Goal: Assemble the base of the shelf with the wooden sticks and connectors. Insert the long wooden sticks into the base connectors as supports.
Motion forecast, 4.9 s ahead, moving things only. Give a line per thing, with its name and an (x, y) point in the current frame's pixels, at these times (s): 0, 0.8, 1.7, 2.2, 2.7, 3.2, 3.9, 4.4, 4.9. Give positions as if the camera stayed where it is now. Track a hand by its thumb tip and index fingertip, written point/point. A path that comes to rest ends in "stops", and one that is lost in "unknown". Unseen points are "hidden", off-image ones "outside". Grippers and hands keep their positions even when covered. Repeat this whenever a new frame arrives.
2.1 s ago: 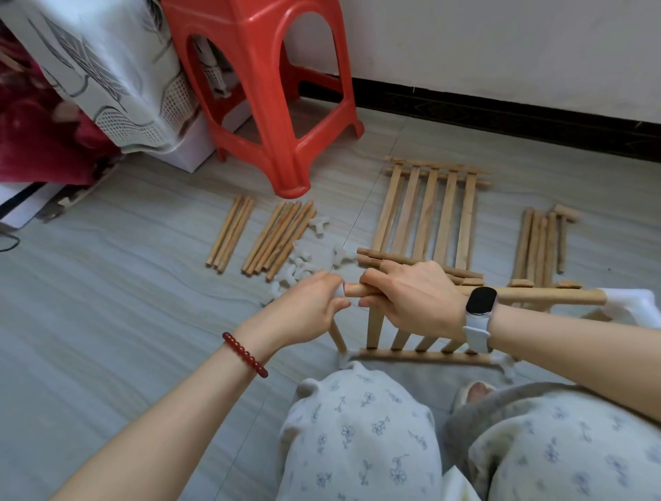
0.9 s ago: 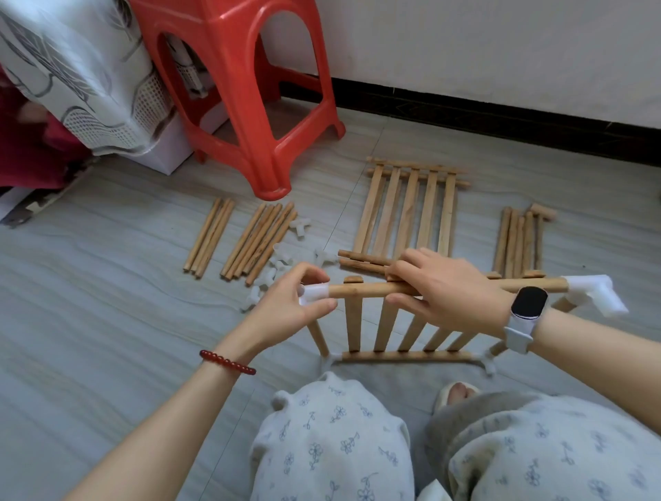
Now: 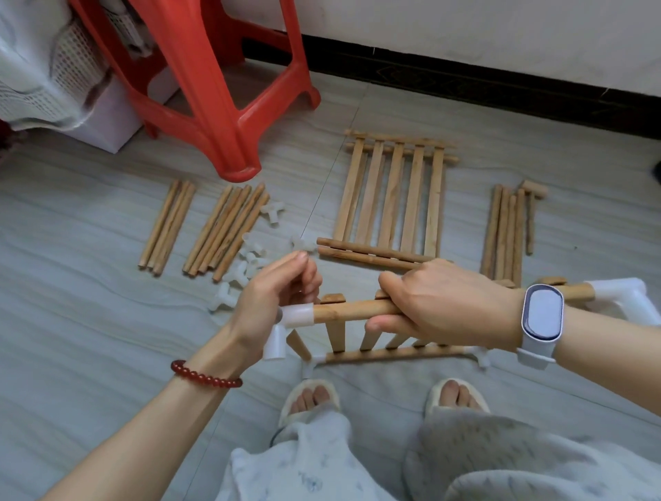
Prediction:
slatted wooden shelf frame with white corners: (398, 338) (388, 275) (403, 232) (384, 356) (378, 327) (382, 303) stops
long wooden stick: (242, 236) (242, 236) (242, 236) (242, 236) (242, 236) (242, 236) (237, 230) (237, 227) (350, 269)
long wooden stick: (208, 229) (208, 229) (208, 229) (208, 229) (208, 229) (208, 229) (217, 216) (228, 219) (348, 260)
long wooden stick: (219, 230) (219, 230) (219, 230) (219, 230) (219, 230) (219, 230) (223, 222) (231, 222) (354, 258)
long wooden stick: (231, 230) (231, 230) (231, 230) (231, 230) (231, 230) (231, 230) (230, 224) (238, 221) (354, 262)
left hand: (310, 253)/(306, 286) (297, 206)/(307, 207) (277, 234)/(280, 217) (276, 368)/(269, 397) (293, 335)/(289, 355) (244, 263)/(233, 255) (235, 251)/(204, 232) (221, 240)/(216, 235) (329, 296)/(327, 283)
right hand: (377, 329)/(389, 300) (423, 245)/(419, 223) (492, 275)/(493, 277) (477, 340)/(478, 350) (460, 318)/(461, 322) (370, 281)/(378, 256) (319, 310)/(331, 265) (319, 311)/(333, 264) (342, 264)/(344, 260)

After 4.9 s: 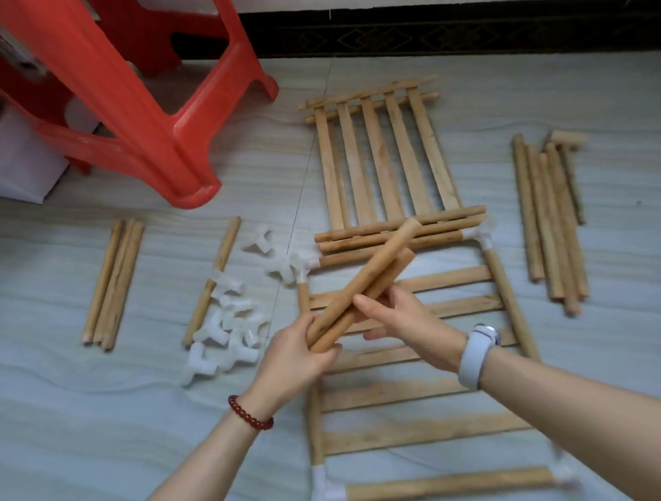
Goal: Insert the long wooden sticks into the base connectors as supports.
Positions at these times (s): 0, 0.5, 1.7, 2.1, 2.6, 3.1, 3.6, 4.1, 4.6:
long wooden stick: (362, 300) (491, 390) (574, 156) (572, 147) (549, 161) stops
long wooden stick: (356, 289) (438, 352) (399, 291) (399, 291) (399, 291) (399, 291) (366, 256) (237, 228) (259, 224)
long wooden stick: (364, 281) (445, 340) (409, 339) stops
long wooden stick: (366, 289) (455, 349) (436, 344) stops
left hand: (341, 345)/(333, 328) (445, 385)/(417, 342) (467, 322)/(425, 251) (467, 321)/(430, 254) (468, 321)/(429, 254) (466, 315)/(432, 252) (360, 282)/(356, 278) (262, 230)/(245, 230) (278, 232)/(262, 223)
right hand: (349, 298)/(350, 289) (474, 318)/(472, 335) (562, 141)/(562, 146) (561, 131)/(562, 134) (530, 157)/(530, 162) (536, 159)/(530, 165) (402, 329)/(404, 295) (361, 362)/(360, 294) (367, 371)/(361, 296)

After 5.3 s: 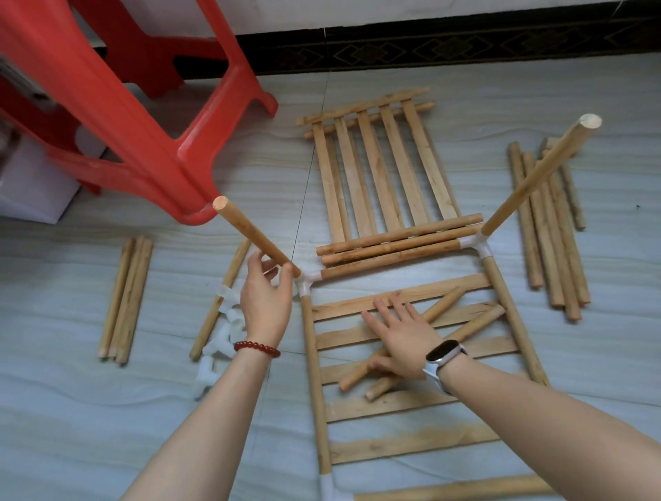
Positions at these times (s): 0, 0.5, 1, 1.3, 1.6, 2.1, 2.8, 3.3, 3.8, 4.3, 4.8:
long wooden stick: (259, 239) (269, 250) stops
long wooden stick: (403, 338) (426, 303) outside outside outside outside outside outside outside outside outside
left hand: (288, 263)/(270, 249) (383, 398)/(375, 344) (521, 466)/(527, 410) outside/(541, 462) (538, 500)/(542, 457) (534, 500)/(539, 452) outside/(538, 453) outside/(532, 452) outside/(523, 442) (461, 450)/(450, 420) (406, 404)/(407, 356)
right hand: (366, 357)/(361, 309) (429, 318)/(419, 311) outside outside outside outside outside outside outside (562, 490)/(551, 496) (457, 456)/(433, 400)

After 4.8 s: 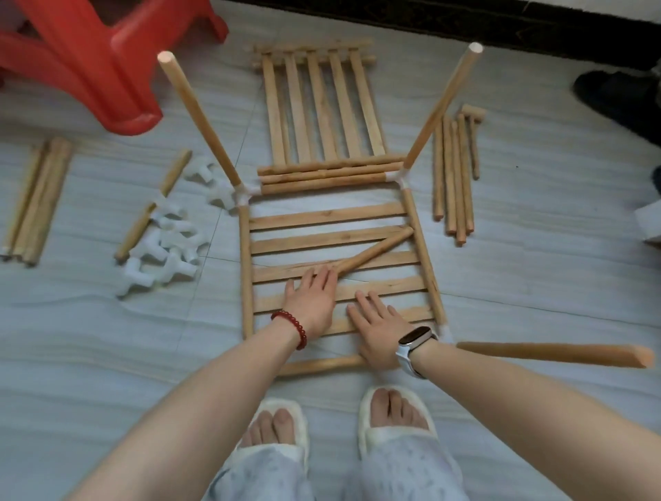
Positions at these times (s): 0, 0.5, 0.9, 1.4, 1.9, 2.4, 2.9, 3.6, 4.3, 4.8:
long wooden stick: (356, 260) (337, 244) (165, 293) (168, 354) (157, 377) (184, 349) (151, 381) (188, 407) (209, 373) (205, 383)
left hand: (325, 297)/(330, 262) (313, 294)/(314, 287) (233, 324)/(220, 319) (230, 366)/(230, 360) (234, 365)/(224, 362) (242, 357)/(230, 361) (233, 369)/(228, 368) (236, 377)/(232, 368) (241, 364)/(239, 359) (219, 379)/(227, 380)
right hand: (362, 340)/(349, 302) (369, 339)/(353, 305) (307, 355)/(289, 331) (304, 356)/(292, 322) (304, 356)/(291, 322) (305, 357)/(291, 323) (306, 356)/(291, 322) (311, 354)/(290, 322) (324, 351)/(294, 321) (318, 338)/(287, 316)

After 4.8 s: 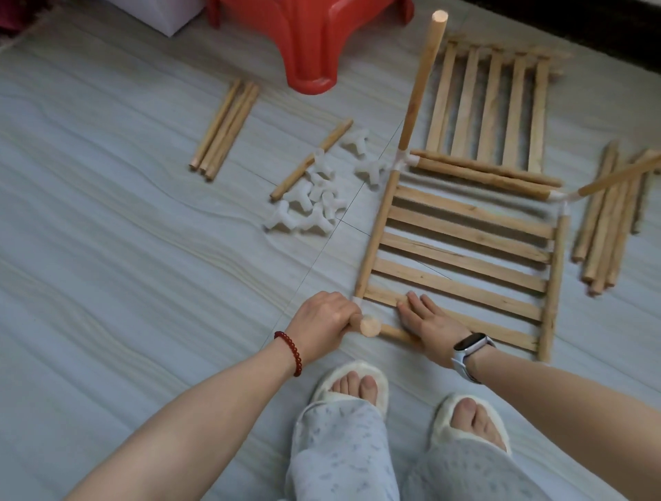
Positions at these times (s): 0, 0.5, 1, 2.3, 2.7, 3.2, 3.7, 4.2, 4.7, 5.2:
white plastic connector: (281, 218) (281, 218) (281, 218) (373, 240) (357, 277) (366, 283) (359, 302) (381, 304) (392, 317) (364, 299)
left hand: (337, 324)/(348, 328) (354, 317)/(360, 316) (308, 245)/(325, 210) (378, 304)/(387, 270) (336, 306)/(351, 295) (370, 267)/(380, 287) (358, 284)/(371, 289) (383, 231)/(388, 283) (388, 238)/(388, 295) (394, 202)/(379, 189)
right hand: (423, 325)/(397, 295) (428, 319)/(399, 290) (406, 336)/(391, 303) (398, 260)/(393, 233) (373, 305)/(382, 294) (366, 308)/(383, 301) (362, 321)/(372, 331) (441, 321)/(432, 284) (482, 296)/(467, 280) (475, 265)/(461, 248)

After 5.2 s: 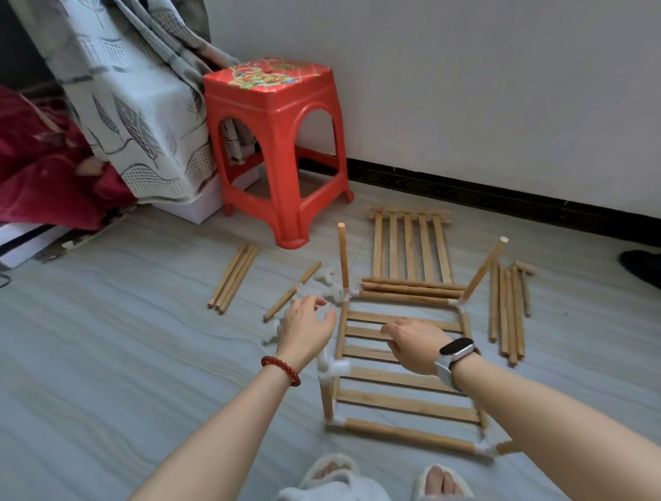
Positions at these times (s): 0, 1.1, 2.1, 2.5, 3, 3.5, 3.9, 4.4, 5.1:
white plastic connector: hidden (322, 321) (655, 403) (609, 414) (616, 422) (617, 426) (615, 427) (601, 425) (587, 427)
white plastic connector: hidden (285, 325) (560, 339) (551, 371) (571, 409) (570, 409) (558, 411) (525, 375) (540, 347)
left hand: (332, 305)/(326, 300) (290, 322)/(289, 325) (572, 339)/(577, 347) (558, 372)/(557, 377) (593, 421)/(593, 415) (599, 421)/(599, 411) (588, 430)/(587, 416) (536, 382)/(541, 379) (547, 347)/(544, 340)
right hand: (385, 336)/(380, 329) (322, 310)/(326, 314) (654, 406)/(644, 376) (612, 415)/(607, 379) (625, 422)/(614, 396) (617, 426)/(612, 381) (620, 431)/(609, 387) (600, 426)/(600, 393) (568, 424)/(593, 418)

